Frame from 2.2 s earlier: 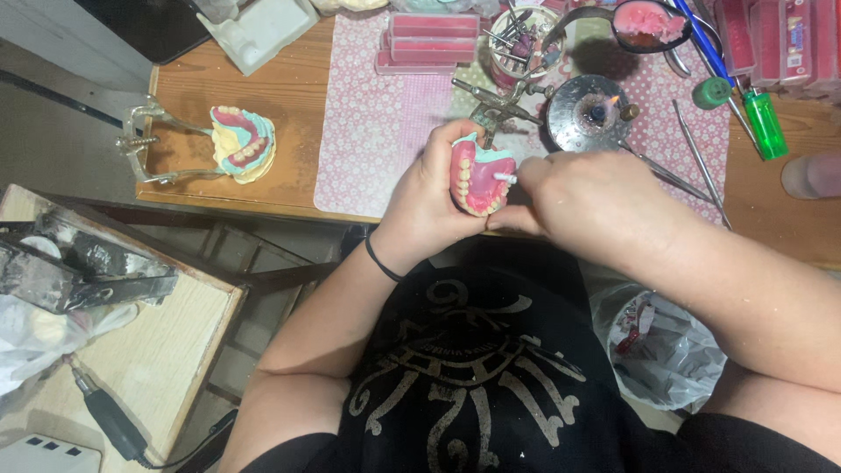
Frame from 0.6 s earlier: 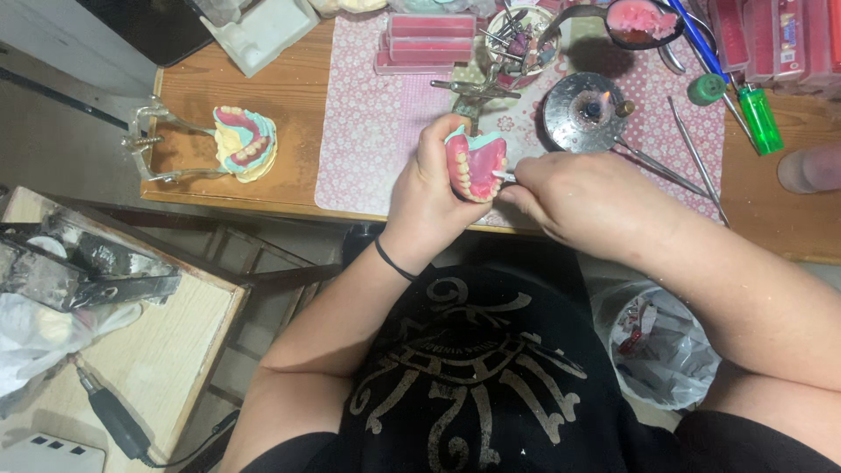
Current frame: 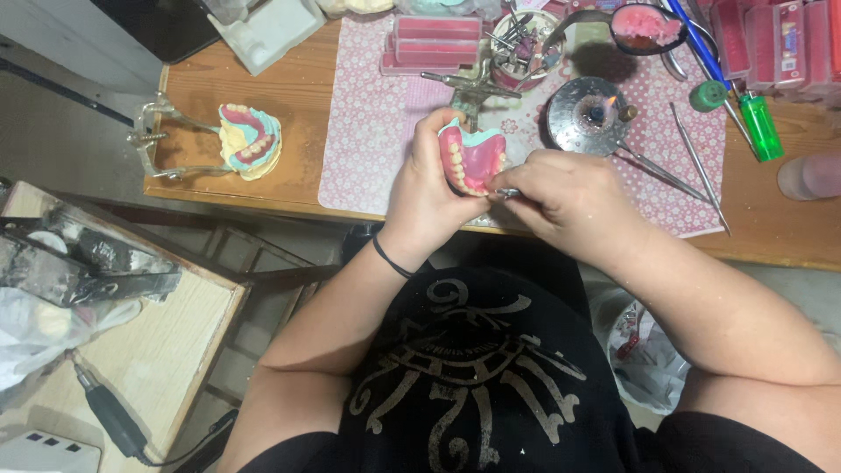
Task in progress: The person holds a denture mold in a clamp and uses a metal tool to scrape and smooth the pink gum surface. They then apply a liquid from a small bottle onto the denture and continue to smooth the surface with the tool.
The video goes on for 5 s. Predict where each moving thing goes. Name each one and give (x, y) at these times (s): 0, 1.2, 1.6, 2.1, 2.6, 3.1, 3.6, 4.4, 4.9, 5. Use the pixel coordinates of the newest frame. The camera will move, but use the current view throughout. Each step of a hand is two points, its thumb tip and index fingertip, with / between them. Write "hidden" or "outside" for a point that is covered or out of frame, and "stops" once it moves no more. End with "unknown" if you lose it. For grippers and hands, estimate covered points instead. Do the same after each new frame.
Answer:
upper denture mold in metal clamp: (472, 152) (462, 149) (460, 149) (459, 146) (438, 129) (439, 133) (440, 132) (418, 125) (440, 126) (458, 123)
flat metal scalpel: (506, 193) hidden hidden hidden (681, 121) (718, 148) stops
left hand: (488, 196)/(454, 115) (487, 189)/(447, 118) (488, 187)/(445, 116) (488, 185)/(444, 116) (468, 172)/(423, 106) (461, 176)/(413, 104) (462, 178)/(414, 105) (452, 164)/(389, 101) (467, 168)/(414, 101) (480, 173)/(435, 102)
right hand: (498, 193)/(495, 187) outside/(733, 17) (678, 15)/(731, 32) (761, 11)/(761, 3) (700, 131)/(703, 122) (491, 198)/(500, 198) (701, 17)/(683, 28) (490, 255)/(539, 172) (605, 274)/(660, 218) (677, 271)/(730, 238)

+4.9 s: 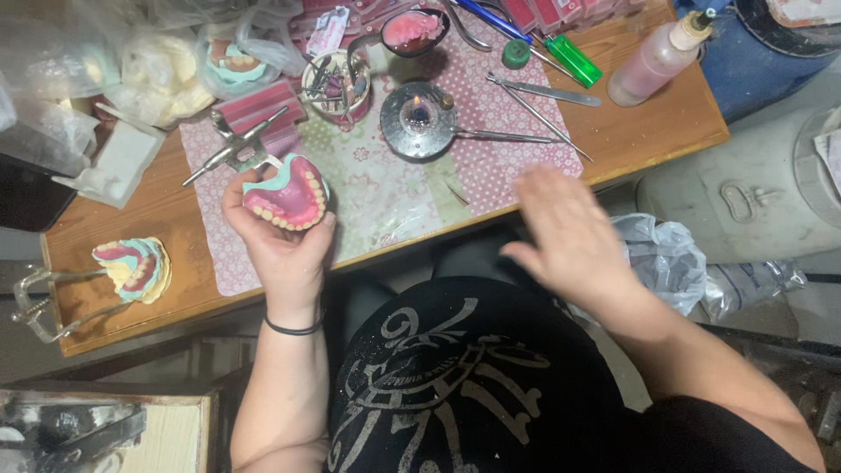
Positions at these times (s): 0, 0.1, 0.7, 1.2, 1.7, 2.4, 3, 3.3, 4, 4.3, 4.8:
upper denture mold in metal clamp: (282, 188) (290, 180) (328, 144) (327, 153) (328, 154) (326, 159) (331, 164) (327, 168) (327, 166) (330, 150) (330, 139)
small bottle of pink liquid with nozzle: (657, 60) (657, 60) (635, 77) (427, 196) (417, 210) (436, 192) (437, 161) (429, 169) (439, 180) (447, 177) (451, 177)
left hand: (328, 211)/(245, 178) (336, 212)/(258, 173) (367, 180)/(297, 125) (371, 187)/(289, 136) (373, 189)/(294, 140) (370, 190)/(288, 139) (368, 196)/(297, 136) (367, 201)/(293, 138) (365, 205)/(285, 135) (325, 196)/(291, 125) (328, 189)/(292, 154)
right hand: (502, 245)/(519, 177) (561, 213)/(585, 167) (584, 97)/(636, 58) (402, 236)/(417, 175) (394, 245)/(402, 191) (412, 227)/(418, 173) (410, 197)/(422, 145) (411, 198)/(419, 150) (418, 219)/(428, 167) (425, 216)/(439, 167) (429, 217)/(447, 162)

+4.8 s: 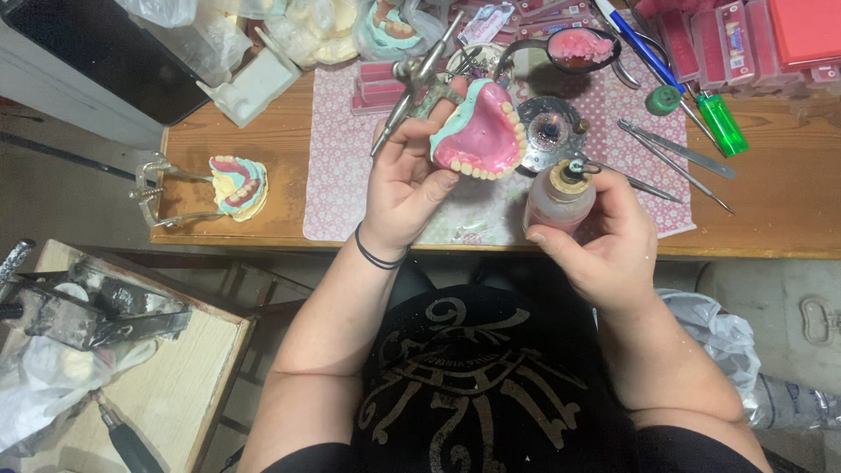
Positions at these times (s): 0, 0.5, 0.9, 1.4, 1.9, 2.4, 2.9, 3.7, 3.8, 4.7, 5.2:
small bottle of pink liquid with nozzle: (560, 200) (555, 196) (542, 195) (550, 199) (525, 203) (539, 194) (511, 214) (511, 212) (515, 210) (823, 154) (807, 156)
left hand: (455, 174)/(434, 130) (459, 176)/(419, 138) (462, 176)/(430, 129) (464, 184)/(407, 137) (463, 185)/(428, 118) (466, 183)/(429, 119) (470, 183)/(430, 116) (478, 190)/(420, 107) (479, 187)/(421, 105) (492, 175)/(441, 84) (493, 173)/(445, 83)
right hand: (535, 232)/(574, 185) (529, 231)/(569, 181) (511, 228)/(558, 174) (529, 230)/(560, 179) (502, 234)/(538, 186) (514, 221)/(552, 183) (489, 240)/(521, 194) (487, 228)/(522, 189) (492, 227)/(527, 188) (783, 168)/outside (648, 184)/(645, 194)

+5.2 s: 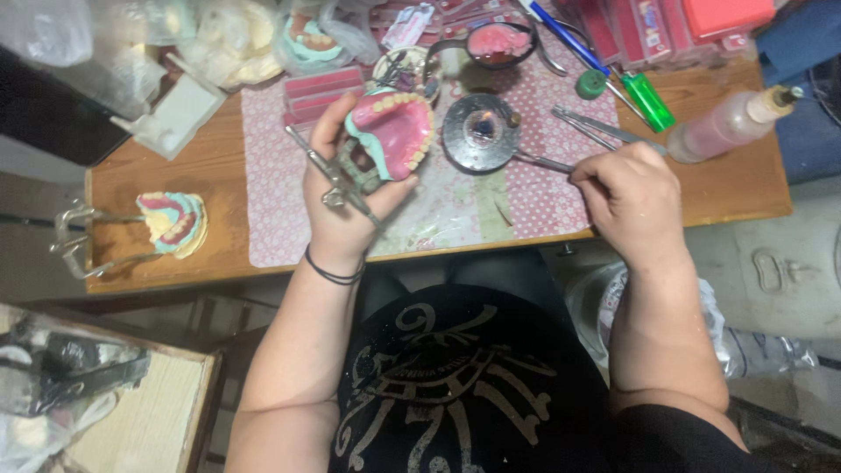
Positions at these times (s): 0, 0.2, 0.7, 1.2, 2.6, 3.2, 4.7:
metal wax spatula with spoon tip: (559, 166) (572, 155) (556, 132) stops
right hand: (579, 170)/(577, 180) (565, 176)/(557, 152) (551, 120)/(532, 117) (573, 123)/(545, 123) stops

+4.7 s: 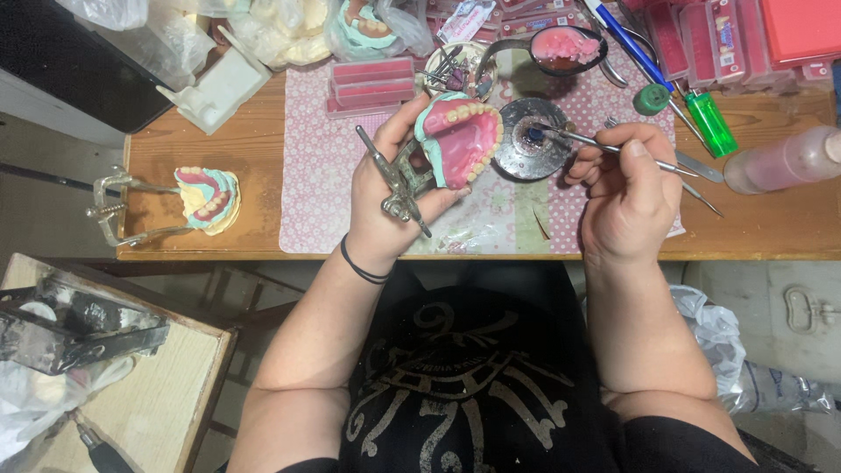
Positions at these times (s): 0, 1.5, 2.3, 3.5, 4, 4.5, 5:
metal wax spatula with spoon tip: (616, 151) (567, 183) (563, 188) (570, 186) (565, 198) (572, 191) (583, 189)
left hand: (477, 191)/(426, 98) (479, 200)/(441, 108) (476, 204)/(433, 110) stops
right hand: (634, 142)/(609, 137) (584, 192)/(554, 179) (577, 199)/(548, 186) (588, 197)/(558, 183) (579, 215)/(553, 198) (591, 203)/(559, 190) (604, 196)/(575, 185)

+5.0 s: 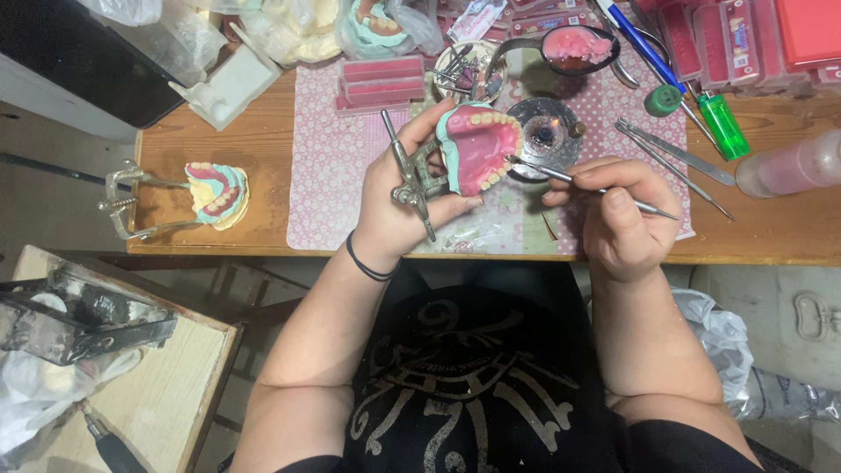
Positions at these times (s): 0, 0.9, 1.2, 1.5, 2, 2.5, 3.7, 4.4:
metal wax spatula with spoon tip: (593, 188) (597, 178) (576, 190) (569, 199) (566, 205) (568, 212) (662, 123) (581, 185)
right hand: (614, 195)/(584, 184) (617, 189)/(589, 176) (595, 200)/(568, 188) (584, 213)/(558, 197) (574, 223)/(550, 203) (580, 226)/(556, 209) (671, 112)/(642, 109) (588, 189)/(565, 178)

